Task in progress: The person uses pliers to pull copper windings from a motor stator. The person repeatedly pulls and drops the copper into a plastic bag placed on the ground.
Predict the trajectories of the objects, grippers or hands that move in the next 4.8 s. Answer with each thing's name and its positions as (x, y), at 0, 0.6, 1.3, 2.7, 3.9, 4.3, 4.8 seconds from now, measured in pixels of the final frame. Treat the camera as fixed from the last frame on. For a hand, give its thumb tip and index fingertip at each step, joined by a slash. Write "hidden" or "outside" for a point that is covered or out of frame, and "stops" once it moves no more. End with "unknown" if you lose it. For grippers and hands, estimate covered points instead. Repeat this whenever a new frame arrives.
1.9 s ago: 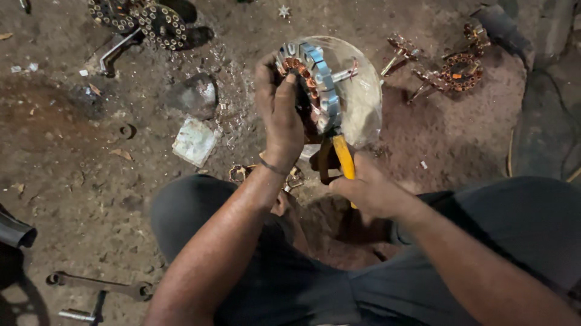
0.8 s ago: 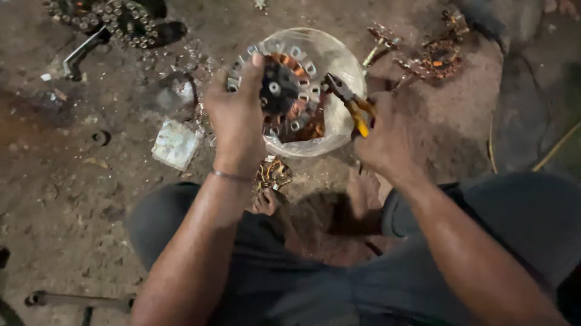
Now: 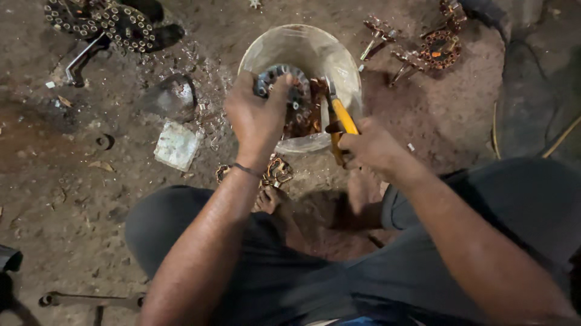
round motor stator with copper windings: (285, 96) (272, 88) (280, 104) (290, 97) (296, 103) (295, 101) (302, 103)
yellow-handled pliers: (339, 116) (326, 144) (318, 147) (337, 128) (329, 154) (324, 154) (333, 154)
left hand: (286, 78)/(265, 82) (245, 53)/(249, 67) (260, 71)/(291, 80) (285, 63)/(265, 61) (276, 66)/(289, 69) (265, 66)/(277, 75) (280, 69)/(284, 65)
right hand: (342, 141)/(340, 141) (332, 164)/(326, 161) (332, 183)/(311, 157) (343, 148)/(356, 101) (334, 185)/(338, 179) (327, 189)/(330, 179) (336, 183)/(331, 169)

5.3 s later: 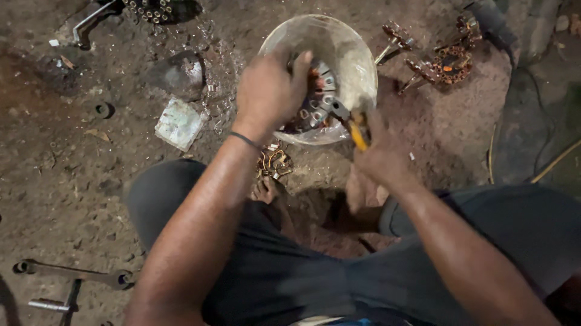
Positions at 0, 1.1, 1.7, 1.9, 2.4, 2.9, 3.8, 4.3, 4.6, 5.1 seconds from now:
round motor stator with copper windings: (310, 95) (301, 90) (314, 93) (312, 88) (305, 97) (299, 94) (289, 88) (299, 100) (293, 90) (302, 95)
yellow-handled pliers: (352, 125) (318, 150) (327, 156) (333, 156) (335, 161) (337, 141) (323, 142) (321, 140) (330, 138) (334, 142)
left hand: (310, 56)/(296, 54) (286, 49)/(292, 40) (319, 88)/(308, 66) (304, 74)/(301, 26) (302, 79)/(296, 63) (303, 56)/(296, 56) (273, 49)/(271, 63) (294, 69)/(318, 90) (292, 76)/(313, 72) (302, 66)/(316, 60)
right hand: (354, 144)/(366, 101) (312, 183)/(296, 164) (326, 182)/(320, 177) (328, 188)/(334, 190) (332, 189)/(332, 188) (327, 148)/(333, 137) (327, 162)/(312, 151) (330, 179)/(308, 157) (335, 174)/(319, 152) (334, 173)/(331, 157)

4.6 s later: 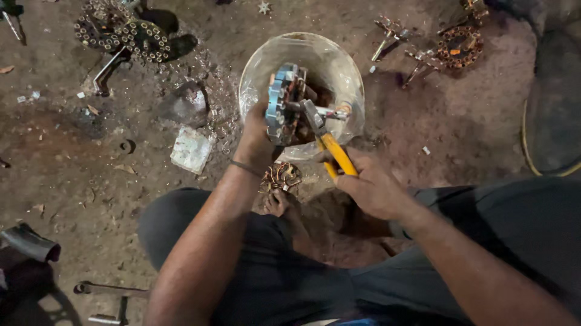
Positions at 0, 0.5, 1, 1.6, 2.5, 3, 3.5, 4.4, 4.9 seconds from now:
round motor stator with copper windings: (284, 104) (293, 108) (283, 108) (274, 111) (269, 124) (278, 134) (259, 117) (276, 132) (318, 119)
yellow-handled pliers: (329, 145) (334, 149) (328, 154) (339, 141) (326, 160) (330, 174) (308, 183) (331, 159) (356, 144)
left hand: (279, 92)/(302, 82) (286, 81)/(302, 70) (278, 69)/(281, 60) (248, 56)/(251, 86) (239, 61)/(261, 75) (278, 79)/(273, 95) (215, 68)/(244, 84) (272, 77)/(266, 100) (334, 73)/(326, 71)
right hand: (338, 181)/(321, 161) (337, 180)/(333, 164) (324, 170)/(330, 155) (333, 156)/(337, 129) (334, 187)/(342, 175) (341, 191)/(347, 167) (317, 222)/(303, 221) (343, 189)/(345, 150) unknown

